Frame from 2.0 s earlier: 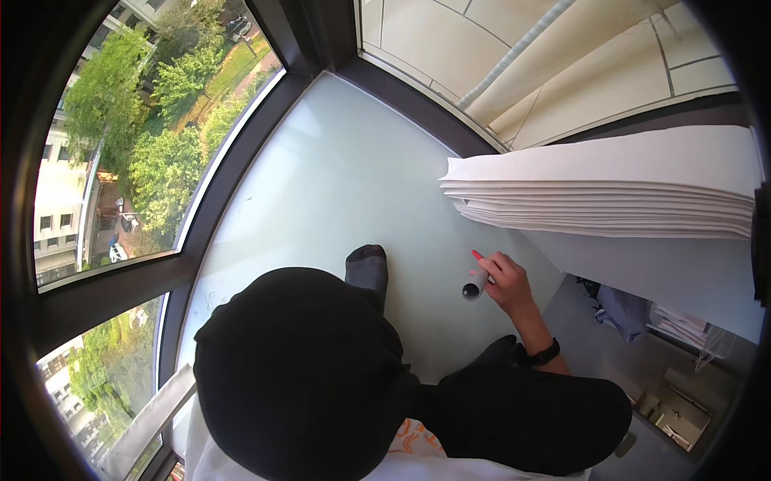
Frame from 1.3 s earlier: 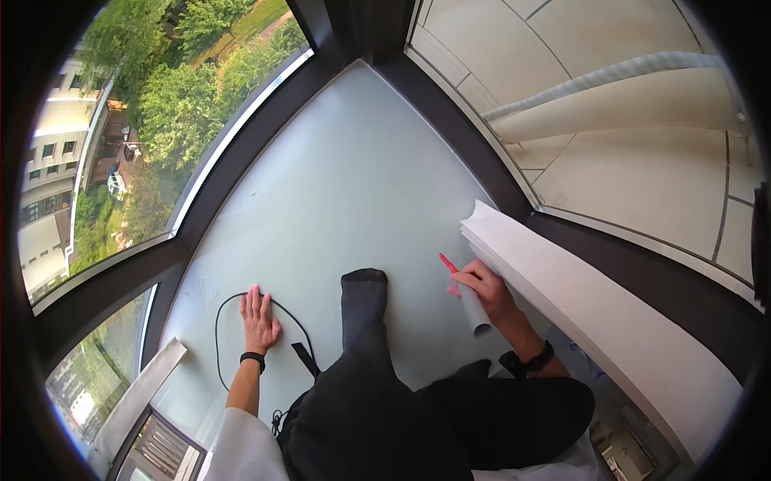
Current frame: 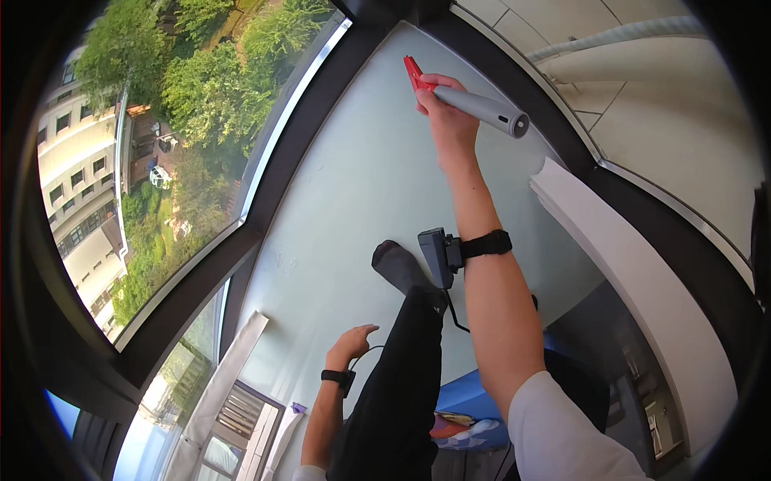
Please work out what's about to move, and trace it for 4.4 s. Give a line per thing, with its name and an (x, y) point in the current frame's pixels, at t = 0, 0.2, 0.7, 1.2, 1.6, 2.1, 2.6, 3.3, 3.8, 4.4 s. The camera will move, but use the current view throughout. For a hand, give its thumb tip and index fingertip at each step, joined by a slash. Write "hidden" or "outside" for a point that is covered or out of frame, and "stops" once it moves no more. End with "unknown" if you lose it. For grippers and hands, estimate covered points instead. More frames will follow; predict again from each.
red scraper with gray handle: (417, 77) (381, 81) (316, 80) (320, 82) (319, 80) (319, 79) (317, 80) (318, 78) (315, 73) (314, 62)
left hand: (358, 338)/(377, 322) (347, 260)/(362, 247) (324, 74)/(336, 74) (332, 76)/(340, 79) (332, 74)/(336, 82) (333, 76)/(332, 87) (334, 76)/(332, 86) (334, 75)/(330, 84) (333, 70)/(329, 81) (331, 59)/(326, 69)
right hand: (417, 88)/(421, 79) (387, 92)/(397, 79) (321, 116)/(321, 88) (349, 96)/(352, 77) (347, 95)/(351, 74) (344, 95)/(348, 78) (341, 97)/(344, 85) (341, 96)/(344, 83) (338, 90)/(341, 81) (335, 80)/(337, 78)

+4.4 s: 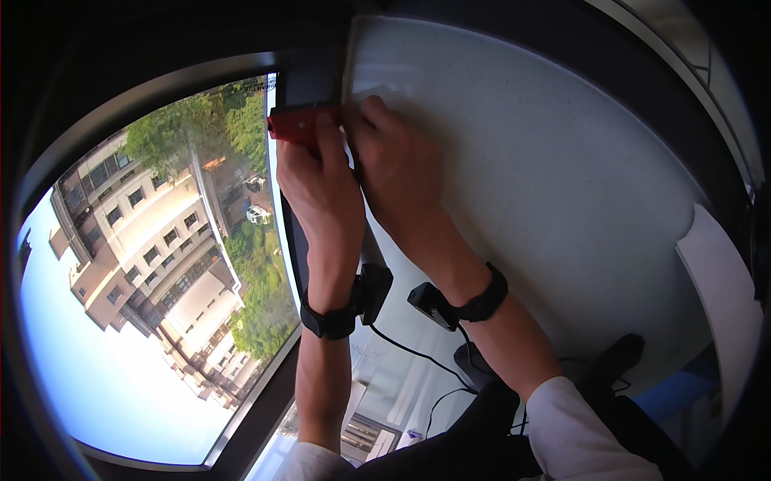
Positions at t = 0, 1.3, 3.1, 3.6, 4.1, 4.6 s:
red scraper with gray handle: (304, 125) (292, 136) (305, 126) (308, 125) (311, 117) (302, 123)
right hand: (351, 136)/(353, 131) (346, 133)/(345, 103) (354, 133)/(350, 115) (350, 127)/(348, 111) (350, 125)/(351, 110) (342, 125)/(343, 113)

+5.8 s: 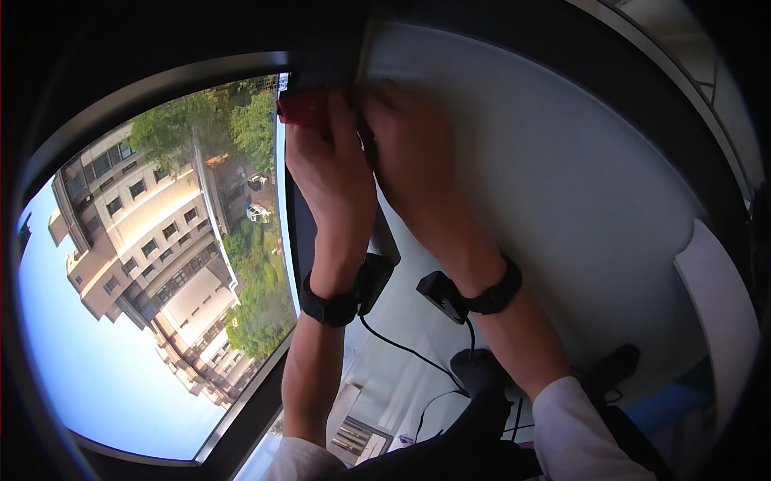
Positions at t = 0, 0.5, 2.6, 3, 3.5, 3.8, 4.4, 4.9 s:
red scraper with gray handle: (313, 108) (313, 92) (319, 110) (314, 134) (371, 202) (339, 170) (322, 156) (310, 156)
left hand: (342, 89)/(347, 109) (344, 70)/(347, 90) (340, 88)/(345, 105) (335, 126)/(348, 131) (379, 213)/(353, 158) (367, 172)/(363, 164) (348, 154)/(343, 156) (341, 149)/(337, 149)
right hand: (365, 109)/(365, 102) (363, 103)/(364, 93) (360, 114)/(358, 100) (363, 129)/(361, 120) (387, 204)/(364, 171) (396, 178)/(381, 143) (366, 161)/(364, 141) (360, 164)/(357, 140)

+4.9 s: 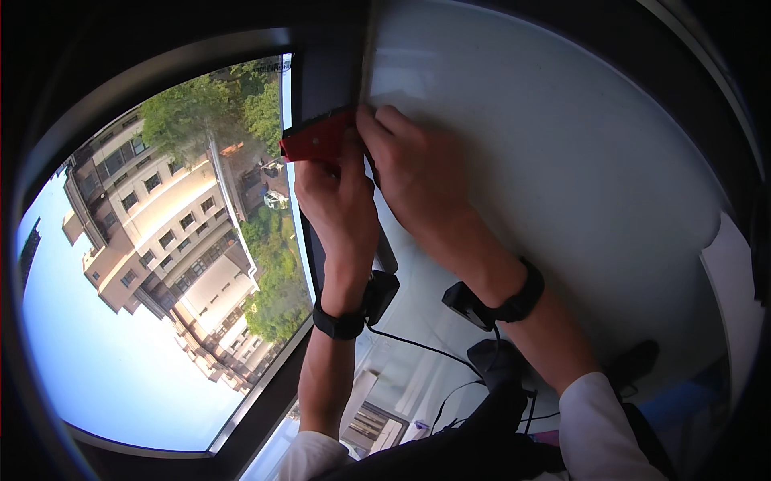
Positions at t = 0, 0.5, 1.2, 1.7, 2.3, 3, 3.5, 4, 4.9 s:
left hand: (351, 130)/(347, 130) (353, 129)/(349, 132) (352, 134)/(350, 137) (355, 127)/(352, 131) (356, 128)/(358, 137) (355, 135)/(355, 146) (356, 134)/(357, 143) (359, 129)/(358, 137) (358, 129)/(351, 131)

